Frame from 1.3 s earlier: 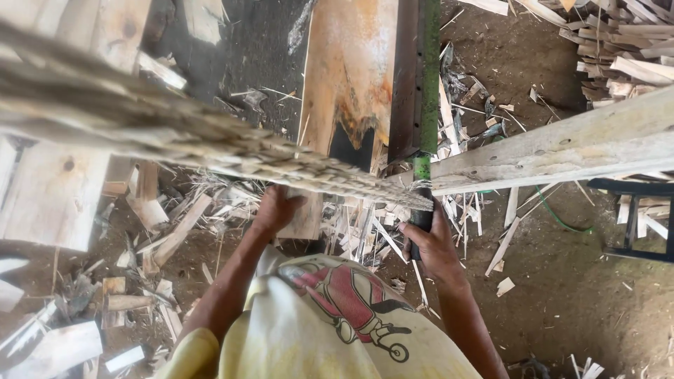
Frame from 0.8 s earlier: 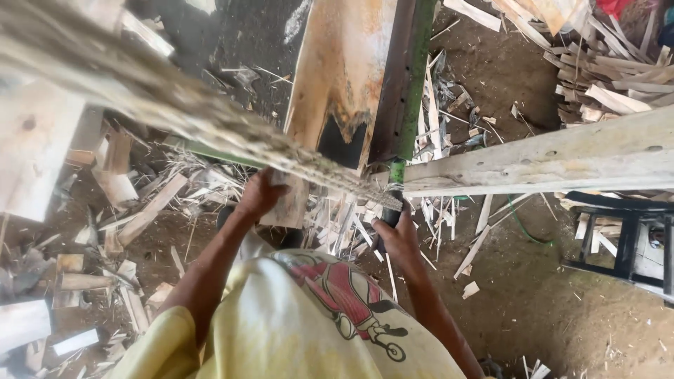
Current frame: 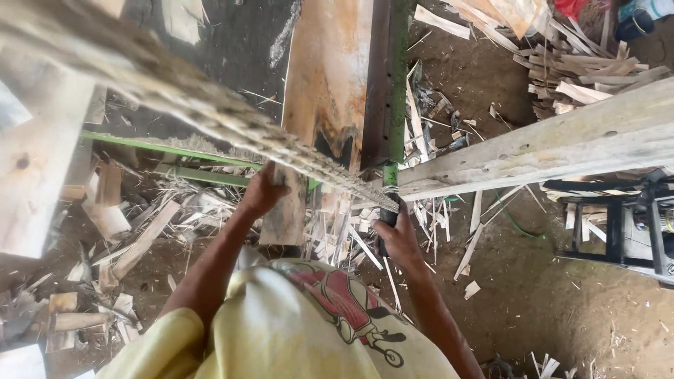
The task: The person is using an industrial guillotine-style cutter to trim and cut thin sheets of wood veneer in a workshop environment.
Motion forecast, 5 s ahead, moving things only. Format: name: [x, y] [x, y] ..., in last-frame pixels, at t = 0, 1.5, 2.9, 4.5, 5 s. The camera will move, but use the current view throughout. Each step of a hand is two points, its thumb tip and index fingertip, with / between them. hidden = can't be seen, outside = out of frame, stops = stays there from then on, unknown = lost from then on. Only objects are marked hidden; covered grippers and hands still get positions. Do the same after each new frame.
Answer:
green guillotine blade arm with black handle: [392, 105] [476, 62] outside stops
large veneer sheet with gray bark edge: [326, 74] [317, 41] outside [310, 22] [291, 18]
left hand: [287, 187]/[276, 147] [261, 166]/[240, 144] [335, 77]/[309, 48] [338, 107]/[314, 75] [319, 91]/[315, 65]
right hand: [373, 222]/[391, 196] [400, 180]/[402, 169] [342, 108]/[360, 100] unknown

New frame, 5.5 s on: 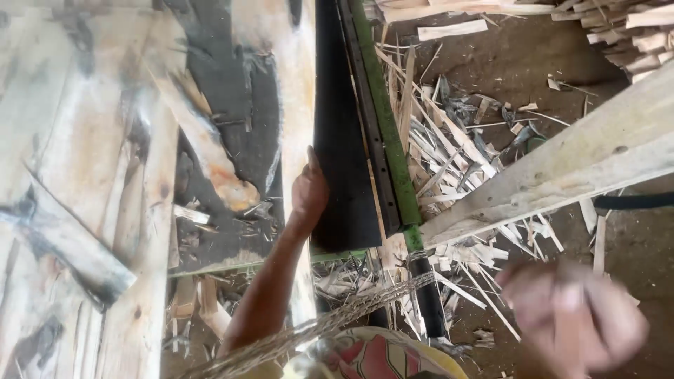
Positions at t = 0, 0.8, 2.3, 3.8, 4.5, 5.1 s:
green guillotine blade arm with black handle: [384, 132] [405, 122] [405, 108] [384, 113] [357, 110] [353, 114]
large veneer sheet with gray bark edge: [295, 105] [332, 123] [332, 118] [300, 126] [283, 121] [280, 125]
braided rope: [305, 332] [305, 332] [305, 332] [240, 271] [279, 281] [282, 288]
left hand: [321, 173]/[307, 143] [316, 252]/[305, 236] [309, 260]/[301, 245] [301, 277]/[284, 253] [320, 257]/[297, 236] [320, 253]/[301, 236]
right hand: [569, 262]/[566, 238] [422, 282]/[427, 255] [416, 268]/[417, 246] [397, 257]/[398, 215] [385, 257]/[386, 219] [384, 257]/[395, 240]

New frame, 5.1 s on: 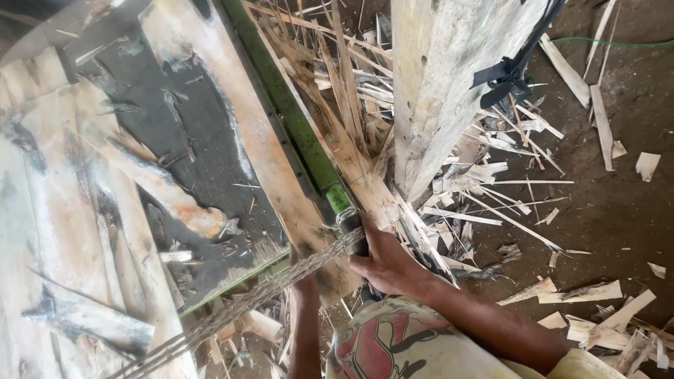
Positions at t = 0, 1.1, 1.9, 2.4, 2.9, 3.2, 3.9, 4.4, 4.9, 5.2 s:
green guillotine blade arm with black handle: [295, 126] [371, 127] [369, 117] [337, 132] [325, 144] [328, 145] [386, 131] [335, 144] [338, 138] [338, 138]
large veneer sheet with gray bark edge: [253, 142] [324, 132] [337, 131] [307, 137] [291, 139] [296, 145] [343, 134] [285, 151] [276, 159] [282, 159]
braided rope: [242, 305] [204, 277] [204, 277] [224, 321] [243, 334] [227, 331] [248, 347] stops
left hand: [309, 259]/[292, 245] [331, 252]/[332, 247] [342, 257]/[345, 259] [346, 247]/[332, 231] [352, 247]/[331, 232] [350, 247]/[329, 233] [354, 221]/[351, 206] [313, 245]/[313, 233] [314, 260]/[299, 248] [318, 255]/[301, 244]
right hand: [353, 260]/[357, 242] [385, 268]/[394, 245] [389, 259]/[397, 231] [384, 265]/[388, 235] [382, 266]/[385, 236] [384, 270]/[387, 239] [400, 257]/[412, 238] [376, 269]/[375, 248] [369, 249]/[361, 252] [372, 245]/[365, 251]

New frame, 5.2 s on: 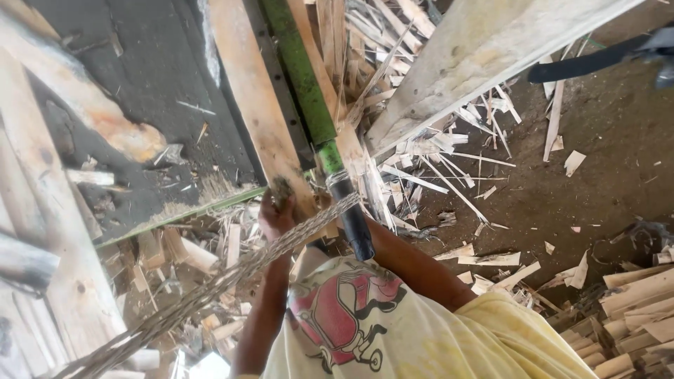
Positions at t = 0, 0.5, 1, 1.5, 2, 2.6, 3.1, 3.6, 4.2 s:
large veneer sheet with gray bark edge: [251, 89] [230, 87] [233, 84] [248, 74] [247, 60] [234, 49] [238, 19] [234, 9] outside
left hand: [291, 197]/[272, 185] [252, 190]/[229, 180] [273, 165]/[237, 154] [289, 150]/[259, 141] [278, 151]/[270, 141] [282, 124]/[259, 114] [285, 114]/[261, 106] [283, 111]/[259, 104] [287, 107]/[265, 96]
right hand: [346, 188]/[339, 195] [362, 203]/[361, 203] [358, 183]/[358, 182] [298, 170]/[292, 147] [317, 185]/[319, 177] [345, 171]/[358, 161] [343, 161]/[340, 163] [327, 129]/[327, 127] [332, 90]/[328, 98]

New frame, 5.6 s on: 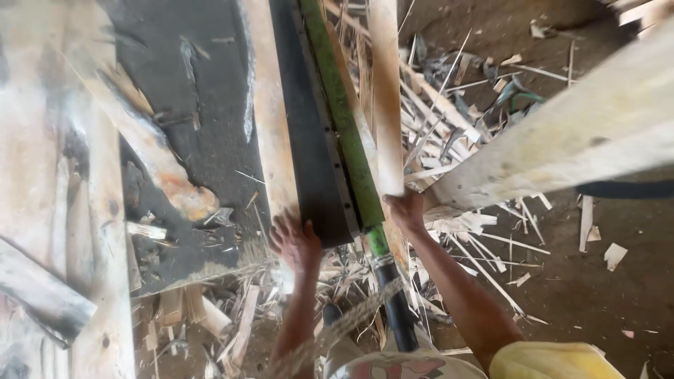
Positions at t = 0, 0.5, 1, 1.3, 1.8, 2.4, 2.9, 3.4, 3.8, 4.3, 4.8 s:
large veneer sheet with gray bark edge: [274, 126] [239, 161] [154, 258] [149, 289] stops
veneer strip with jagged orange tip: [386, 95] [419, 179] [242, 175] [171, 205] [150, 197] [90, 238] [133, 237] [121, 183] [122, 190] [108, 212] [138, 208]
narrow veneer strip with pointed end: [353, 100] [352, 127] [173, 112] [145, 191] stops
wide pale veneer offcut with notched end: hidden hidden hidden hidden hidden [333, 219] [333, 219] [348, 160] [336, 140] [352, 142] [132, 209]
left hand: [305, 219]/[280, 207] [251, 264]/[255, 266] [154, 359]/[155, 348] [258, 327]/[277, 318] [240, 304]/[250, 292] [198, 307]/[197, 297] [221, 277]/[207, 266] [237, 266]/[230, 255] [241, 271]/[235, 259] [235, 279]/[238, 272] [235, 270]/[232, 253]
right hand: [385, 196]/[390, 196] [420, 247]/[421, 224] [179, 151]/[181, 140] [230, 252]/[245, 208] [403, 320]/[388, 301] [321, 331]/[314, 323] [353, 286]/[348, 276] [368, 239]/[388, 223] [370, 223]/[371, 227] [400, 244]/[398, 239] [184, 312]/[172, 254]

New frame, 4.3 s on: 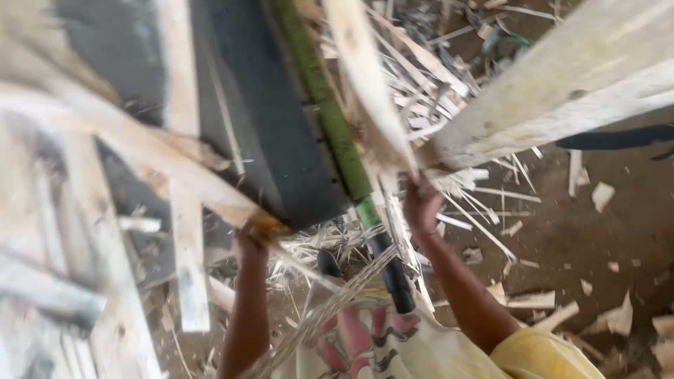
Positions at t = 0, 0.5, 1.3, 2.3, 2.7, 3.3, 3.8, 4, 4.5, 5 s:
green guillotine blade arm with black handle: [329, 116] [329, 116] [329, 116] [329, 116] [355, 122] [375, 113] [362, 123] [350, 134] [347, 135] [349, 145]
veneer strip with jagged orange tip: [132, 142] [159, 136] [118, 174] [146, 207] [176, 158] [203, 153] [173, 140] [249, 132] [238, 210] [228, 186]
wide pale veneer offcut with notched end: [363, 68] [181, 92] stops
braided rope: [321, 316] [321, 316] [321, 316] [321, 316] [321, 316] [322, 315] outside stops
left hand: [250, 216]/[252, 212] [249, 202]/[247, 188] [236, 222]/[234, 212] [206, 180]/[208, 173] [268, 134]/[265, 132] [275, 130]/[276, 129] [268, 171]/[268, 167] [262, 196]/[262, 190] [194, 233]/[195, 227] [235, 188]/[244, 198]
right hand: [409, 172]/[407, 170] [199, 169]/[187, 115] [376, 272]/[378, 263] [402, 199]/[400, 186] [375, 264]/[388, 209] [388, 240]/[407, 202] [375, 261]/[390, 232] [365, 272]/[376, 244] [361, 282]/[374, 249] [362, 271]/[375, 236]

